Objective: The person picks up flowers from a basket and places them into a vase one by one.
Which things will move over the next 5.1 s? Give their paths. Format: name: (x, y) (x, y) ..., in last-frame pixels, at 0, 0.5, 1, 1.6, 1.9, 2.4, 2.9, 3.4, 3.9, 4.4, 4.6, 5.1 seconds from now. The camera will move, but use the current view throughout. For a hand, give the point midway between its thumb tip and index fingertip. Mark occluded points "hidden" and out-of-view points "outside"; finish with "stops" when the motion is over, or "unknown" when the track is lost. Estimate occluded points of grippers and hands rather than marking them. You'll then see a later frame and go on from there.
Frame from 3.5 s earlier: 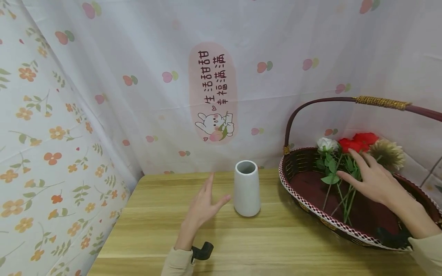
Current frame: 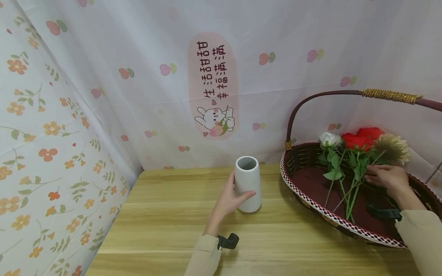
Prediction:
cream sunflower with stem: hidden hidden (382, 153) (381, 143) (381, 142) (381, 138) (375, 132) (365, 131) (354, 133) (339, 134) (334, 135) (324, 132)

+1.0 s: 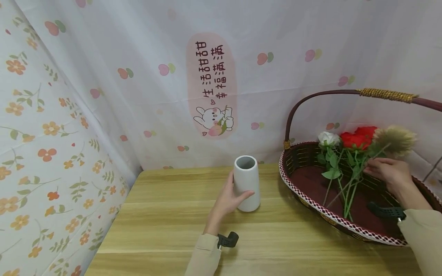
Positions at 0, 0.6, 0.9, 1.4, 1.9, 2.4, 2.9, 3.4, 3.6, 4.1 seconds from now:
cream sunflower with stem: (380, 152) (378, 142) (378, 141) (378, 136) (372, 131) (362, 129) (352, 132) (337, 133) (331, 134) (322, 131)
right hand: (372, 160) (368, 152) (369, 148) (370, 142) (365, 139) (357, 138) (343, 143) (331, 146) (326, 147) (318, 144)

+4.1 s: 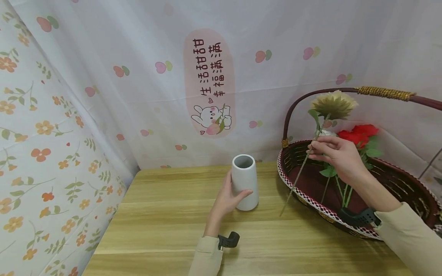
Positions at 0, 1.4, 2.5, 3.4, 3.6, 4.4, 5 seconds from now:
cream sunflower with stem: (320, 129) (312, 101) (271, 78) (238, 80) (230, 91) (223, 109) (228, 121)
right hand: (317, 142) (308, 110) (271, 89) (240, 93) (234, 102) (230, 119) (233, 130)

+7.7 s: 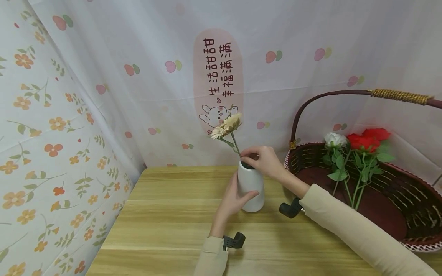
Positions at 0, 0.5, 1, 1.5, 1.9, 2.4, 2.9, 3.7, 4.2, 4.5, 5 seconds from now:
right hand: (243, 158) (243, 156) (247, 155) (255, 152) (261, 154) (266, 160) (282, 161) (303, 160) (319, 153) (329, 150) (343, 149)

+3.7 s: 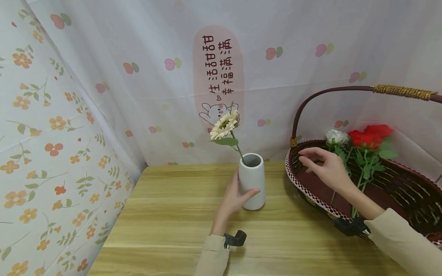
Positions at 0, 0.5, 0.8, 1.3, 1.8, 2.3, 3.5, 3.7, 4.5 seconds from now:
right hand: (304, 157) (320, 150) (331, 147) (345, 146) (347, 146) (348, 149) (351, 161) (350, 162) (349, 164)

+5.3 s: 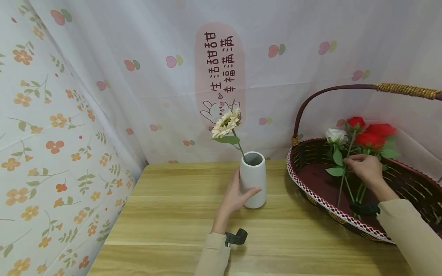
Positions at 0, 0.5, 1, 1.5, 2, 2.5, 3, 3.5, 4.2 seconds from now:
red rose with stem: (349, 150) (350, 146) (350, 140) (355, 133) (361, 128) (359, 126) (348, 129) (338, 133) (325, 135)
right hand: (351, 160) (351, 153) (348, 148) (353, 143) (361, 136) (361, 131) (350, 133) (339, 139) (323, 145)

